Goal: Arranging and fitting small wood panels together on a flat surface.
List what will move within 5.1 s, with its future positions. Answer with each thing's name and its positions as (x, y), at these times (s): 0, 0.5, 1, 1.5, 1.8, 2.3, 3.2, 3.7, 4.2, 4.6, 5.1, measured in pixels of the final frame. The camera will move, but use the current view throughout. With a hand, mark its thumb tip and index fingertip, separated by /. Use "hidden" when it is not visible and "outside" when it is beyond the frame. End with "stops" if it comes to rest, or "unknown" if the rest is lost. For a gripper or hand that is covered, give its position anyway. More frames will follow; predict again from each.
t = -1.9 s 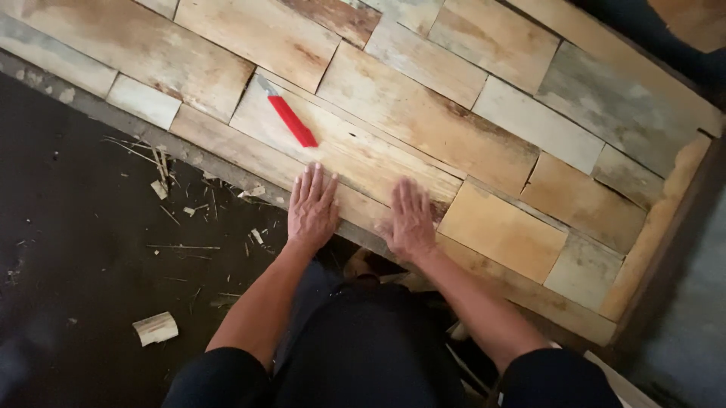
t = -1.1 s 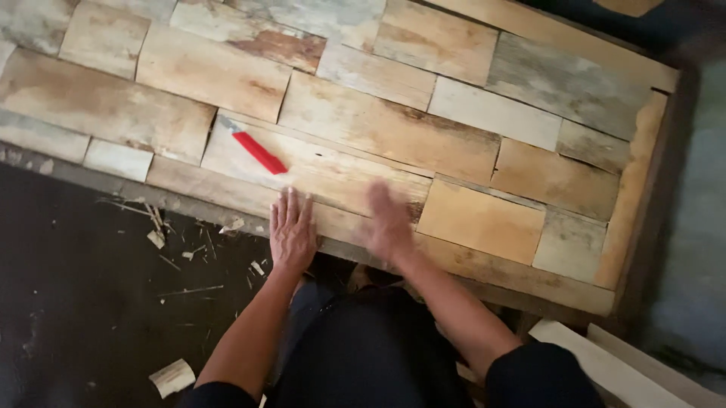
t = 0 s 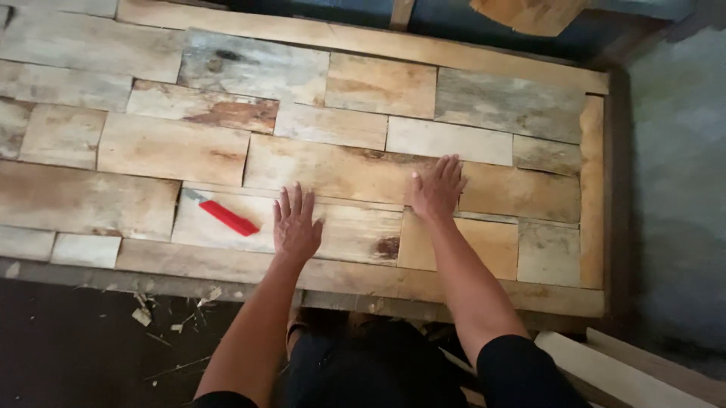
left hand: (321, 220)/(310, 191) (322, 217)/(312, 186) (323, 217)/(314, 186) (325, 218)/(316, 187) (327, 218)/(318, 188) (334, 218)/(325, 186) (388, 254)/(403, 231) (390, 253)/(406, 230) (388, 253)/(406, 231) (379, 251)/(394, 227) (262, 233)/(257, 210)
right hand: (413, 173)/(447, 153) (378, 197)/(396, 162) (350, 282)/(332, 249) (341, 288)/(333, 253) (334, 318)/(321, 276) (338, 329)/(332, 290) (492, 264)/(518, 250) (496, 263)/(519, 250) (498, 262)/(521, 248) (496, 259)/(520, 245) (332, 226)/(331, 188)

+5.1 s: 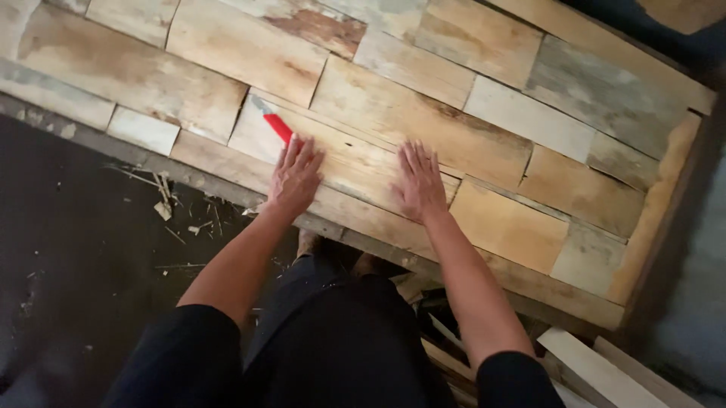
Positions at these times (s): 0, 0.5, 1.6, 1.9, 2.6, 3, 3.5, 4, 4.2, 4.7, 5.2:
left hand: (321, 176)/(322, 152) (319, 174)/(320, 146) (316, 160)/(308, 126) (319, 133)/(320, 102) (324, 135)/(329, 106) (378, 115)/(381, 82) (388, 109)/(386, 70) (391, 106)/(388, 71) (389, 103)/(386, 67) stops
right hand: (390, 188)/(400, 150) (312, 267)/(307, 223) (351, 196)/(375, 174) (336, 127)/(354, 98) (410, 143)/(440, 123) (395, 87)/(421, 56) (459, 119)/(498, 113) (491, 82)/(527, 69) (469, 50)/(504, 27) (476, 50)/(519, 35) (464, 77)/(486, 34)

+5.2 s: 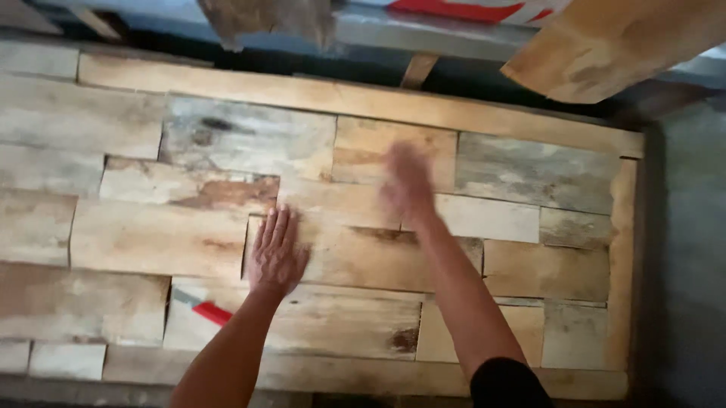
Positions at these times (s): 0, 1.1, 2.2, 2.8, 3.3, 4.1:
left hand: (307, 247)/(291, 211) (296, 249)/(280, 214) (238, 148)/(229, 112) (220, 137)/(179, 94) (221, 136)/(176, 93) (227, 139)/(196, 102)
right hand: (381, 190)/(389, 148) (253, 180)/(265, 140) (280, 151)/(306, 125) (280, 150)/(306, 123) (268, 158)/(289, 131) (209, 306)/(214, 259)

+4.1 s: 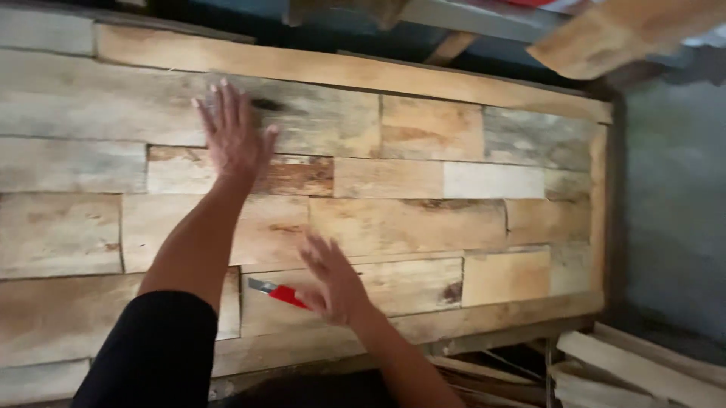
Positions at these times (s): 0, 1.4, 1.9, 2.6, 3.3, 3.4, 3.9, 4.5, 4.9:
left hand: (278, 127)/(242, 88) (445, 338)/(439, 300) (442, 348)/(427, 313) (434, 347)/(419, 312) (440, 349)/(425, 316) (439, 349)/(424, 315) (438, 349)/(421, 315) (434, 350)/(417, 315) (432, 347)/(415, 313)
right hand: (302, 296)/(304, 249) (581, 289)/(602, 292) (574, 273)/(600, 270) (581, 299)/(604, 312) (556, 287)/(577, 281) (555, 290)/(576, 293) (571, 297)/(591, 306) (550, 321)/(571, 325) (563, 306)/(584, 315)

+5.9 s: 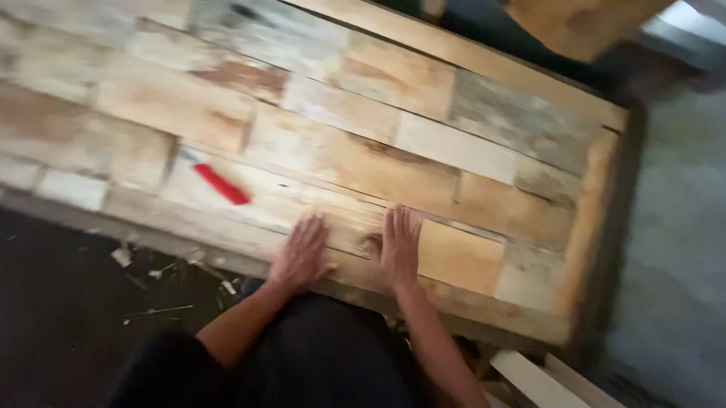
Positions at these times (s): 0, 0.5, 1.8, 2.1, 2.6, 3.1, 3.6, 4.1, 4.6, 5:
left hand: (337, 265)/(326, 223) (279, 264)/(273, 224) (239, 273)/(246, 232) (240, 271)/(245, 232) (239, 277)/(245, 237) stops
right hand: (370, 243)/(396, 211) (329, 263)/(358, 242) (375, 281)/(403, 281) (344, 277)/(373, 262) (388, 286)/(410, 289) (406, 283)/(433, 278) (399, 299)/(420, 276) (348, 288)/(376, 270) (309, 289)/(333, 269) (289, 303)/(310, 267)

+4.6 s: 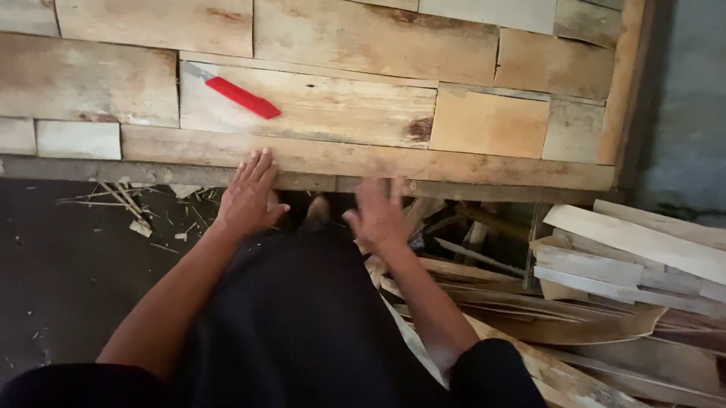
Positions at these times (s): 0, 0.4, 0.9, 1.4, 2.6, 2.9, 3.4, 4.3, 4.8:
red utility knife: (235, 94) (235, 94) (235, 94) (235, 94) (235, 94) (235, 94) (235, 94) (248, 44) (232, 10)
left hand: (285, 211)/(274, 164) (283, 212)/(274, 165) (283, 213)/(273, 163) (282, 211)/(269, 161) (257, 208)/(238, 168) (234, 193)/(209, 159) (113, 101)/(55, 64) (112, 74)/(66, 17) (110, 60)/(61, 11)
right hand: (354, 209)/(371, 184) (339, 227)/(350, 186) (338, 198)/(353, 158) (416, 167)/(454, 152) (317, 179)/(325, 144) (313, 173)/(322, 140) (215, 133)/(210, 91) (210, 52)/(217, 35) (196, 19)/outside

